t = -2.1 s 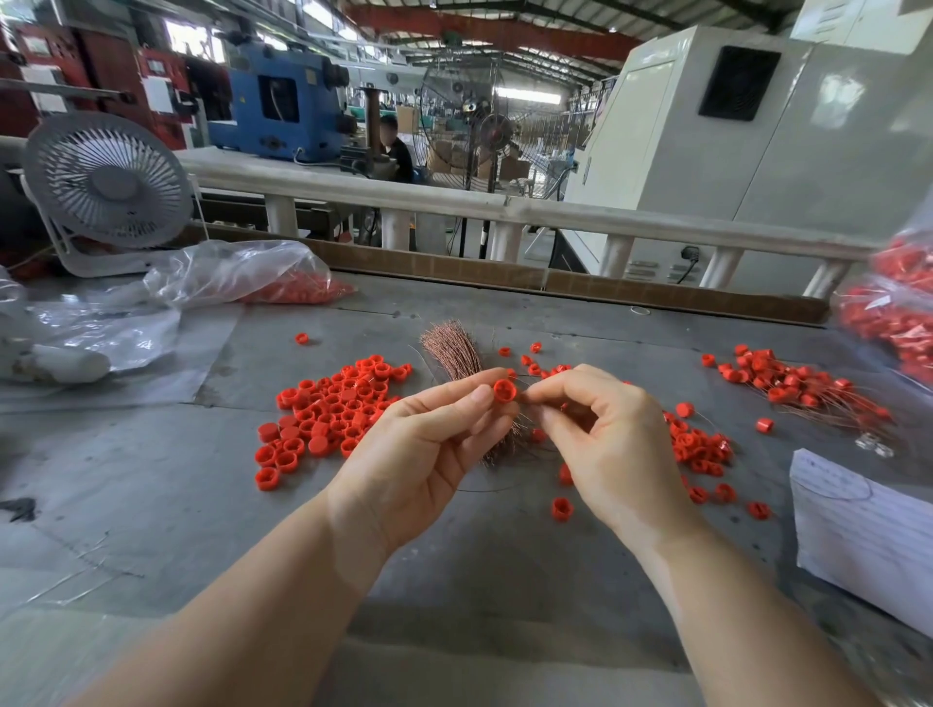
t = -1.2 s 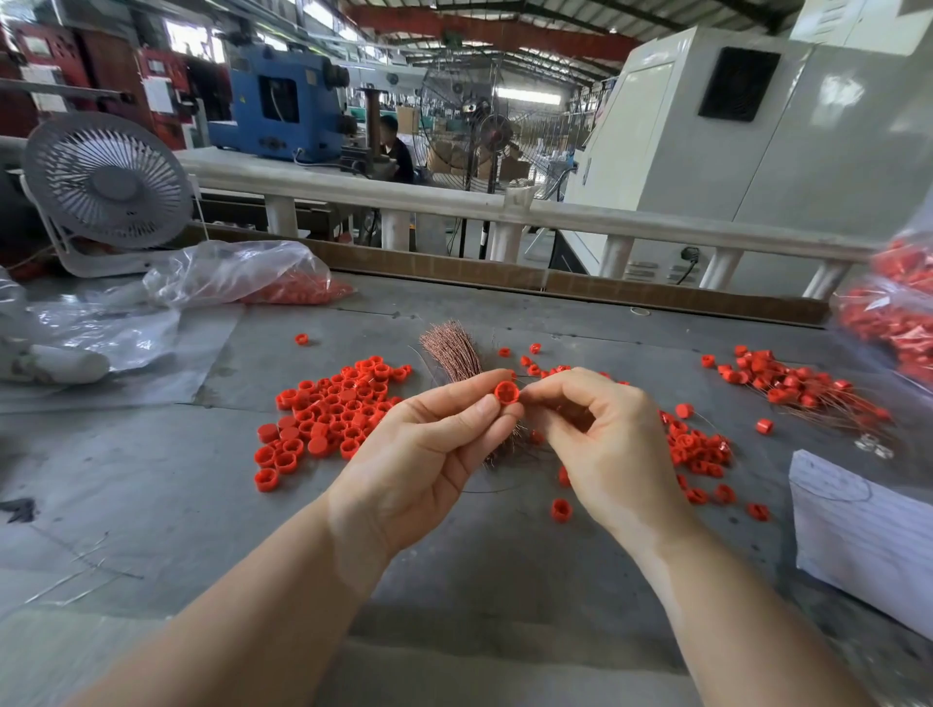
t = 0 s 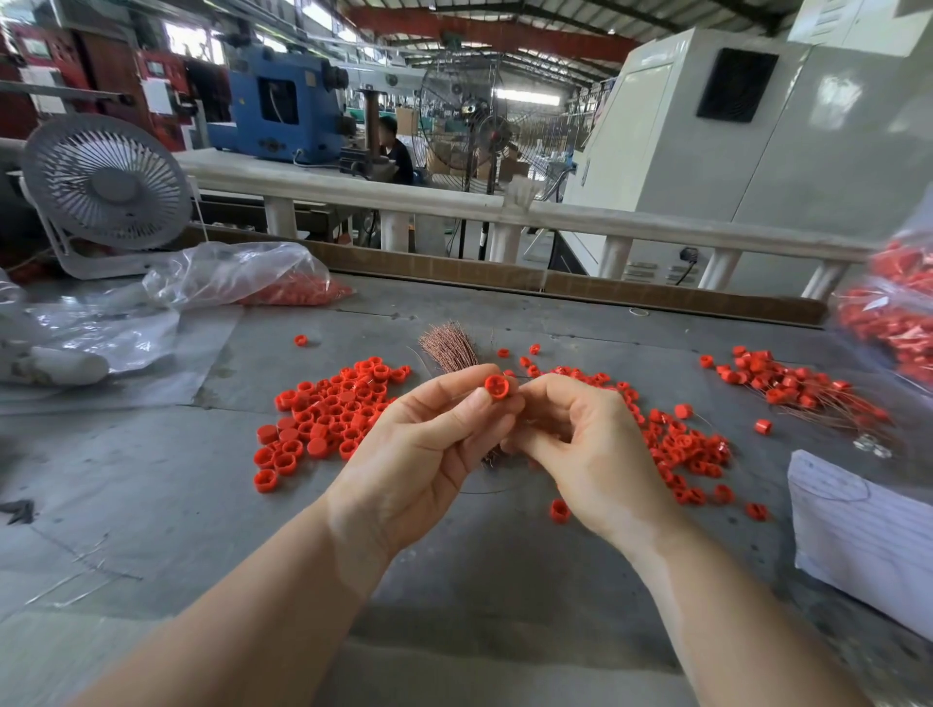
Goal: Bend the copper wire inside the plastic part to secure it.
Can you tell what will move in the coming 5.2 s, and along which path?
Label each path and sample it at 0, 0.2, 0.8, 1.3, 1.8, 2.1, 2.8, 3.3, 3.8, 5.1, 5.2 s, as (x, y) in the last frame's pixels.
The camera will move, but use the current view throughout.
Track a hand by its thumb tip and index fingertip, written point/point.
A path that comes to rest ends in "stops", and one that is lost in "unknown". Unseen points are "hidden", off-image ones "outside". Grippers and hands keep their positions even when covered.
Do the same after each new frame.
red plastic cap: (496, 386) (485, 383) (470, 377) (478, 381) (489, 387) (489, 387) (485, 384) (490, 385) (499, 391) stops
thin copper wire: (513, 402) (504, 396) hidden hidden hidden hidden hidden hidden (523, 379) hidden hidden
small red plastic insert: hidden hidden hidden hidden hidden hidden hidden hidden (549, 387) (527, 388) (527, 388)
left hand: (491, 400)/(509, 373) (481, 395)/(494, 372) (464, 385)/(472, 366) (474, 389)/(485, 370) (483, 398)/(498, 378) (483, 397)/(499, 376) (478, 393)/(493, 373) (484, 397)/(497, 373) (492, 402)/(508, 379) stops
right hand: (501, 427)/(491, 416) (509, 433)/(476, 398) (572, 426)/(555, 419) (547, 425)/(534, 407) (534, 424)/(534, 425) (539, 423)/(536, 433) (646, 424)/(624, 417) (629, 422)/(620, 425) (543, 390)/(542, 379) (520, 398)/(518, 373) (521, 397)/(518, 372)

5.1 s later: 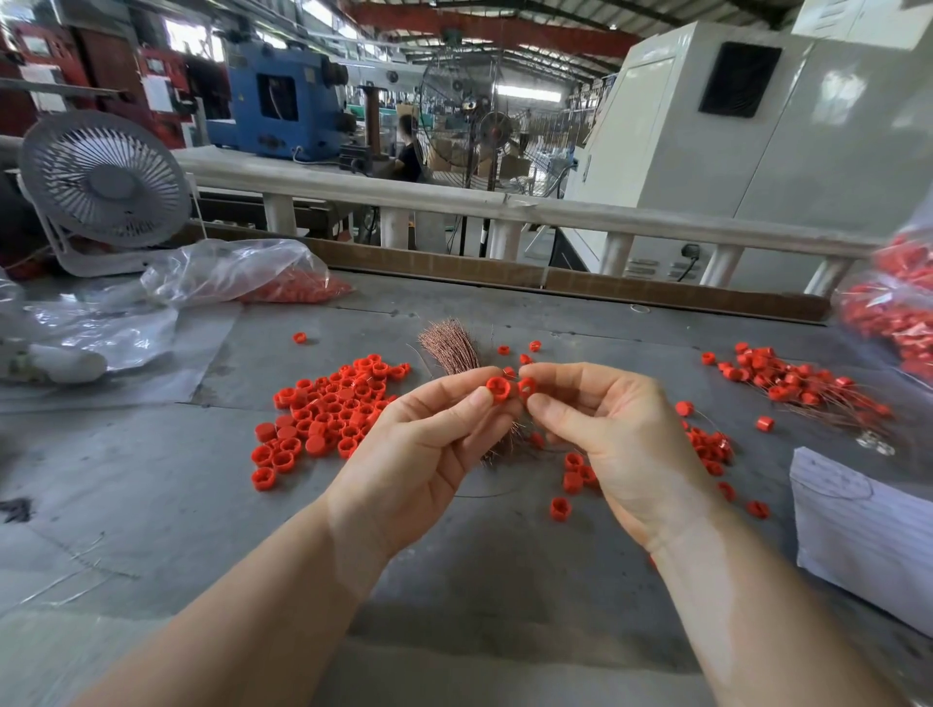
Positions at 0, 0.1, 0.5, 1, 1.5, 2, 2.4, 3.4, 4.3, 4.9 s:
right hand: (520, 397)/(517, 371) (521, 395)/(517, 370) (536, 375)/(522, 390) (513, 393)/(523, 393) (516, 387)/(519, 378) (512, 392)/(517, 384) (513, 390)/(514, 390) (518, 379)/(519, 371) (524, 382)/(523, 381) (517, 384)/(517, 386)

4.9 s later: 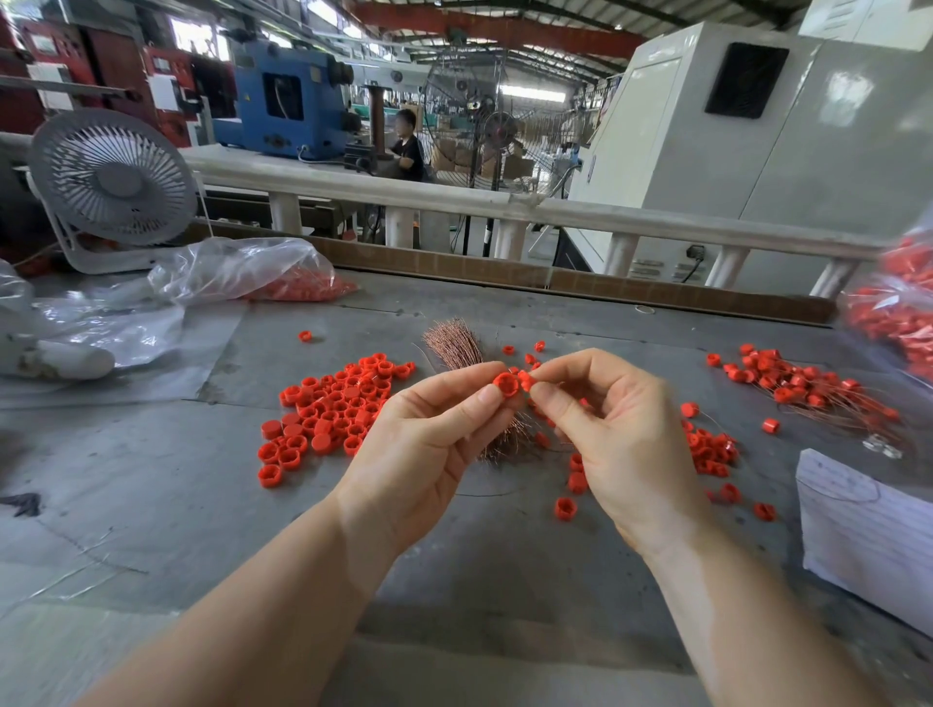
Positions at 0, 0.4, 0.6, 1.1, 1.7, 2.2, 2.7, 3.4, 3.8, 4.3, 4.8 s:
left hand: (497, 397)/(515, 370) (498, 394)/(507, 372) (499, 396)/(509, 373) (504, 401)/(514, 378) (505, 405)/(518, 385) (506, 407)/(523, 381) (503, 405)/(519, 384) (505, 403)/(521, 384) (508, 402)/(522, 372) (510, 403)/(521, 374) (512, 413)/(521, 373)

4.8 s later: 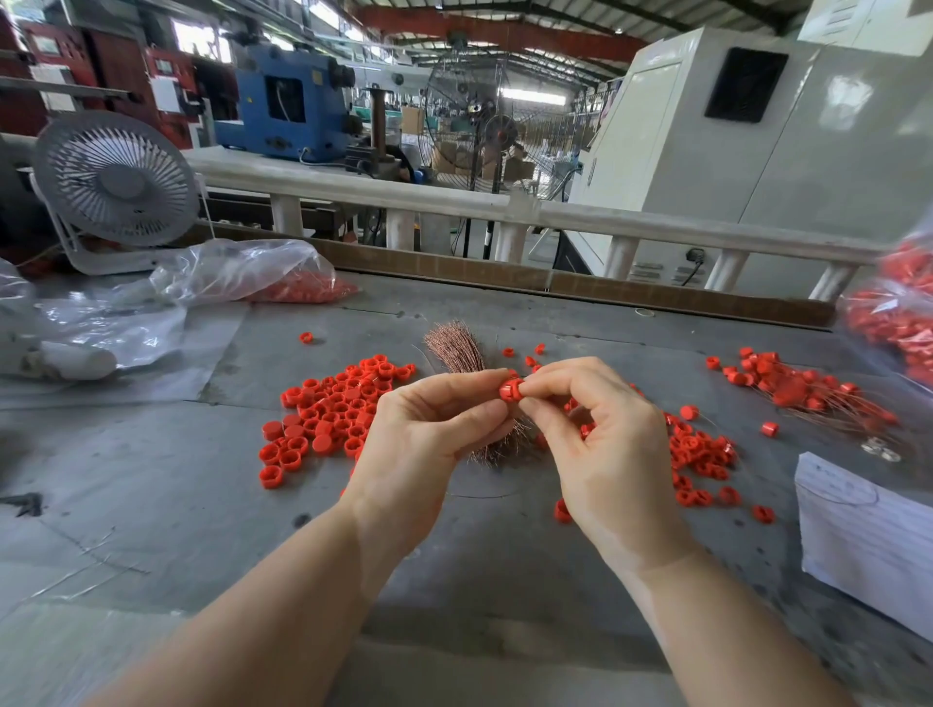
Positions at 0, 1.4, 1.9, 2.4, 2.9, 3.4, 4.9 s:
thin copper wire: hidden hidden hidden (509, 406) (505, 415) (509, 410) (516, 433)
left hand: (510, 415)/(519, 375) (510, 406)/(516, 378) (510, 407)/(512, 396) (497, 400)/(500, 386) (501, 389)/(533, 379) (497, 400)/(533, 395) (509, 414)/(518, 395)
right hand: (522, 396)/(518, 392) (524, 392)/(514, 392) (519, 392)/(509, 395) (508, 404)/(495, 387) (522, 395)/(526, 389) (522, 401)/(529, 399) (519, 403)/(505, 397)

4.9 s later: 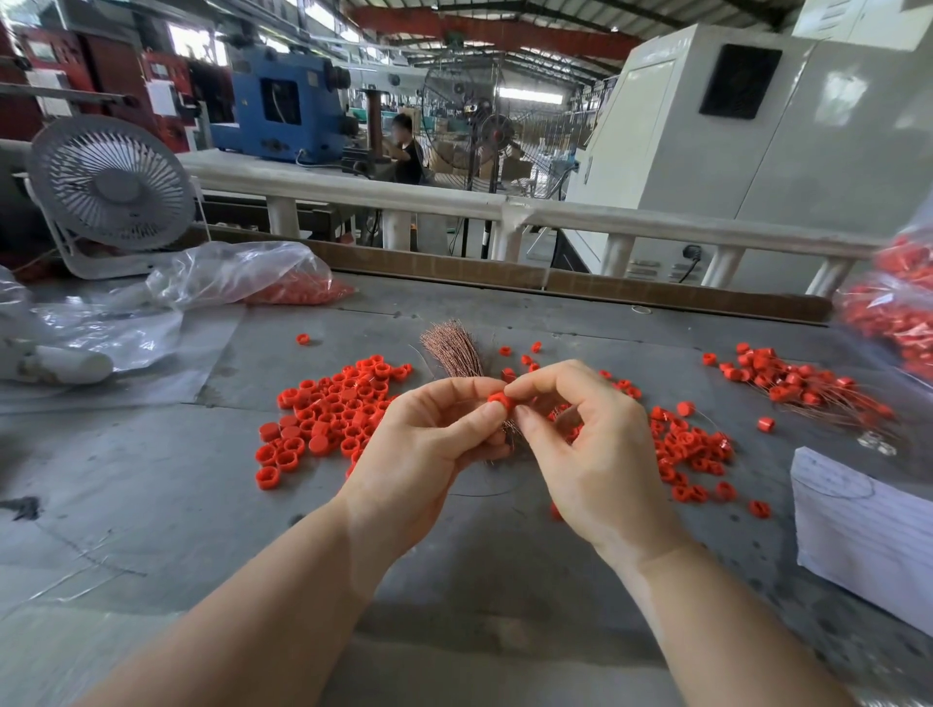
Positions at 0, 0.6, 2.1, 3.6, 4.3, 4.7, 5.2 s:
thin copper wire: (512, 431) (539, 391) (538, 406) (524, 409) hidden hidden hidden
left hand: (504, 413)/(513, 394) (496, 396)/(518, 384) (489, 406)/(507, 398) (486, 393)/(494, 385) (493, 403)/(496, 388) (497, 409)/(491, 392) (495, 404)/(507, 389)
right hand: (514, 402)/(501, 396) (522, 392)/(506, 383) (489, 414)/(492, 400) (504, 402)/(492, 401) (490, 409)/(480, 392) (488, 414)/(475, 400) (496, 403)/(484, 387)

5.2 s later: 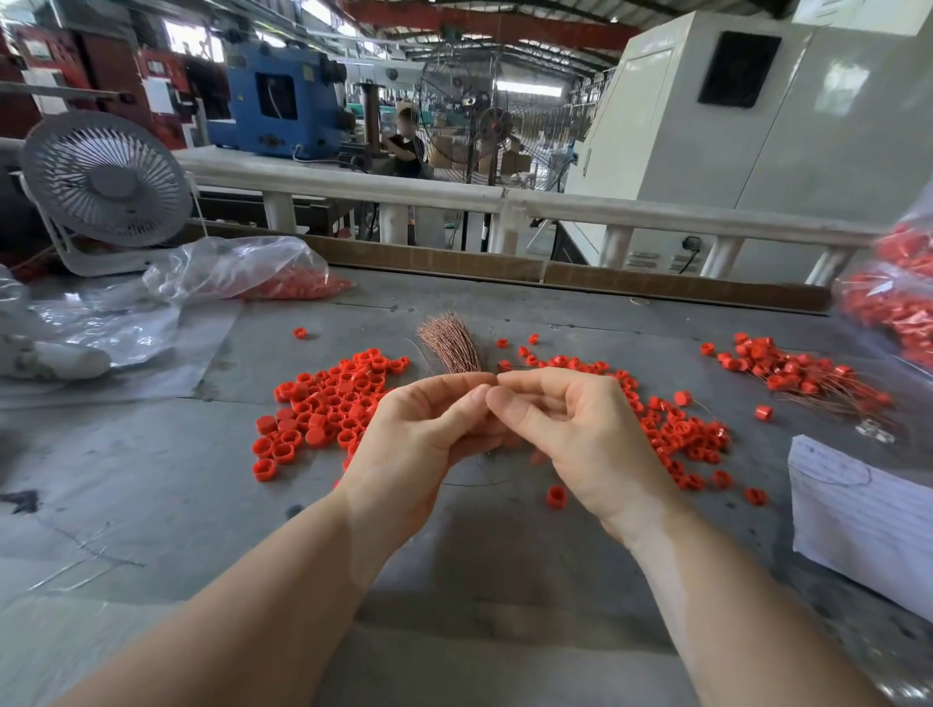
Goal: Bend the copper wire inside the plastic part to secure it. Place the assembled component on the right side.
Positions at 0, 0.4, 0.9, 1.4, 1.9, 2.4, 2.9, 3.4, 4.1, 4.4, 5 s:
red plastic cap: hidden hidden hidden hidden hidden (492, 396) (507, 377) (507, 370) (499, 386) (495, 378) (490, 387)
thin copper wire: hidden hidden hidden (502, 396) (508, 400) (508, 404) (509, 409) (513, 401) (589, 377) (620, 366) (623, 366)
left hand: (492, 395)/(504, 381) (494, 398)/(503, 394) (509, 414)/(494, 398) (487, 387)/(480, 387) (497, 394)/(488, 394) (501, 391)/(497, 397) (505, 396)/(523, 375) (503, 386)/(525, 375) (502, 396)/(521, 388) (494, 381)/(529, 367) (486, 375)/(512, 381)
right hand: (492, 393)/(481, 379) (482, 398)/(485, 399) (487, 398)/(472, 416) (517, 374)/(498, 369) (535, 385)/(512, 374) (486, 406)/(476, 384) (517, 386)/(498, 366) (506, 386)/(497, 365) (497, 399)/(493, 383) (508, 379)/(500, 368) (511, 385)/(499, 379)

